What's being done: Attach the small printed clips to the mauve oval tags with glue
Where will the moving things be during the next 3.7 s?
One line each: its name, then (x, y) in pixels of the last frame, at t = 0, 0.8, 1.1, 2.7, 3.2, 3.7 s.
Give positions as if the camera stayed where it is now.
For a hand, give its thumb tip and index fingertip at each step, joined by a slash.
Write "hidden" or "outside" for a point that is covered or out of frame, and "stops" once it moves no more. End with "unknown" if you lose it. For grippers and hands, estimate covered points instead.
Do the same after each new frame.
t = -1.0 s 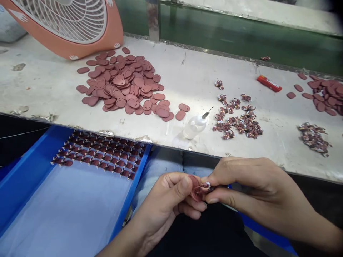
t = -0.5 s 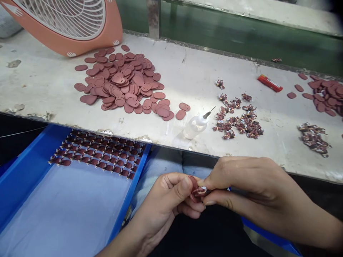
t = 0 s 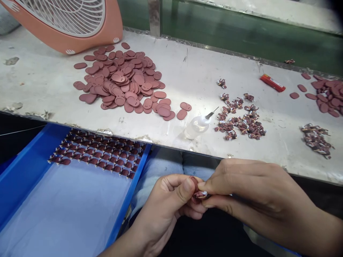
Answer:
mauve oval tag: (194, 186) (194, 186) (187, 185) (114, 157) (69, 169) (59, 165)
small printed clip: (200, 194) (203, 200) (194, 197) (113, 164) (60, 173) (45, 162)
left hand: (195, 177)/(204, 192) (198, 181)/(205, 196) (187, 179)/(199, 193) (103, 163)/(108, 165) (67, 169)/(63, 170) (54, 156)/(44, 154)
right hand: (209, 204)/(210, 211) (211, 208)/(199, 204) (203, 209)/(200, 212) (142, 210)/(134, 211) unknown

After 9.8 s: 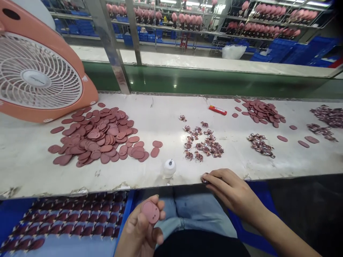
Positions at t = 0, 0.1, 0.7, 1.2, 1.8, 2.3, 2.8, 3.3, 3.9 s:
mauve oval tag: (151, 212) (153, 218) (147, 251) (148, 248) (146, 245) (146, 242) (149, 236) (149, 228) (144, 232)
small printed clip: (205, 178) (205, 186) (153, 247) (151, 247) (149, 245) (154, 250) (156, 247) (154, 236) (141, 235)
left hand: (146, 207)/(153, 197) (149, 211)/(159, 202) (157, 233)/(174, 237) (159, 232)/(173, 239) (159, 229)/(175, 237) (159, 234)/(176, 238) (162, 231)/(174, 239) (160, 224)/(174, 233) (148, 223)/(165, 233)
right hand: (213, 184)/(203, 178) (216, 190)/(205, 185) (175, 237)/(171, 237) (172, 242)/(168, 241) (174, 238)/(169, 239) (179, 245)/(169, 255) (177, 248)/(170, 255) (173, 236)/(170, 242) (168, 232)/(156, 223)

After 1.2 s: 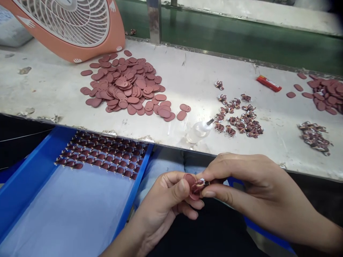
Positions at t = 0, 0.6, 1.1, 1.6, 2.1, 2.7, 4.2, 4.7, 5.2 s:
mauve oval tag: (191, 186) (188, 183) (186, 181) (186, 177) (184, 171) (177, 174) (68, 174) (79, 172) (74, 163)
small printed clip: (199, 185) (195, 183) (194, 190) (194, 188) (191, 179) (179, 174) (61, 182) (71, 176) (63, 161)
left hand: (189, 179)/(198, 189) (189, 177)/(200, 189) (190, 180)/(201, 189) (192, 179)/(199, 189) (188, 173)/(197, 185) (173, 171)/(186, 184) (76, 173)/(74, 175) (83, 172)/(78, 172) (73, 160)/(64, 157)
right hand: (202, 190)/(200, 189) (203, 188)/(200, 187) (207, 195)/(200, 200) (205, 197)/(200, 200) (201, 187)/(199, 190) (195, 182)/(186, 171) (170, 190)/(163, 191) unknown

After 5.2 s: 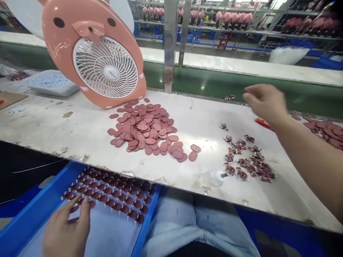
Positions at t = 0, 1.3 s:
mauve oval tag: (91, 204) (101, 218)
small printed clip: (82, 201) (96, 218)
left hand: (89, 199)/(80, 194) (186, 187)/(194, 196)

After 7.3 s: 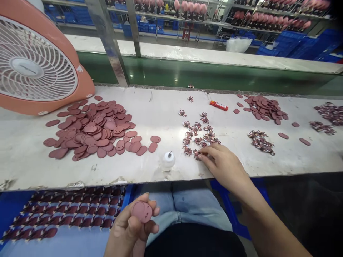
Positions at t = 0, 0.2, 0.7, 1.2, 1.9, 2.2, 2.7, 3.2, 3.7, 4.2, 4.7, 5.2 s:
mauve oval tag: hidden (151, 218) (162, 229) (163, 223) (163, 222) (162, 221) (160, 238) (158, 229) (155, 227) (144, 223) (136, 223) (121, 204)
small printed clip: (197, 154) (200, 161) (172, 219) (167, 221) (167, 227) (166, 227) outside (166, 251) (160, 242) (149, 224) (140, 227) (113, 215)
right hand: (200, 154)/(200, 154) (203, 163)/(202, 161) (176, 223)/(167, 225) (175, 223)/(166, 229) (177, 232)/(172, 244) (176, 230)/(167, 238) outside/(164, 250) unknown

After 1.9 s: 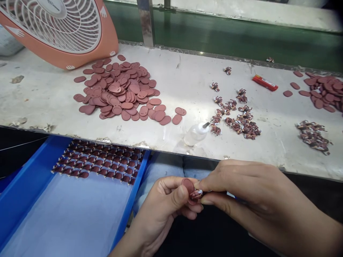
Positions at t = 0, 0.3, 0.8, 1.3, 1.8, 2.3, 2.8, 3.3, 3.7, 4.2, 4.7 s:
mauve oval tag: (189, 188) (188, 187) (191, 202) (186, 192) (182, 191) (168, 185) (161, 182) (143, 163) (81, 184) (89, 180) (87, 179)
small printed clip: (196, 193) (196, 193) (207, 226) (197, 215) (189, 205) (173, 186) (166, 187) (136, 171) (74, 191) (81, 186) (78, 181)
left hand: (188, 182)/(199, 194) (189, 182)/(198, 192) (198, 209)/(200, 195) (190, 199)/(194, 199) (184, 192)/(190, 207) (163, 180)/(176, 182) (146, 180)/(174, 185) (141, 170)/(142, 176) (86, 181)/(84, 183) (89, 181)/(84, 182) (87, 176)/(81, 178)
right hand: (208, 201)/(204, 210) (206, 198)/(198, 203) (209, 226)/(198, 213) unknown

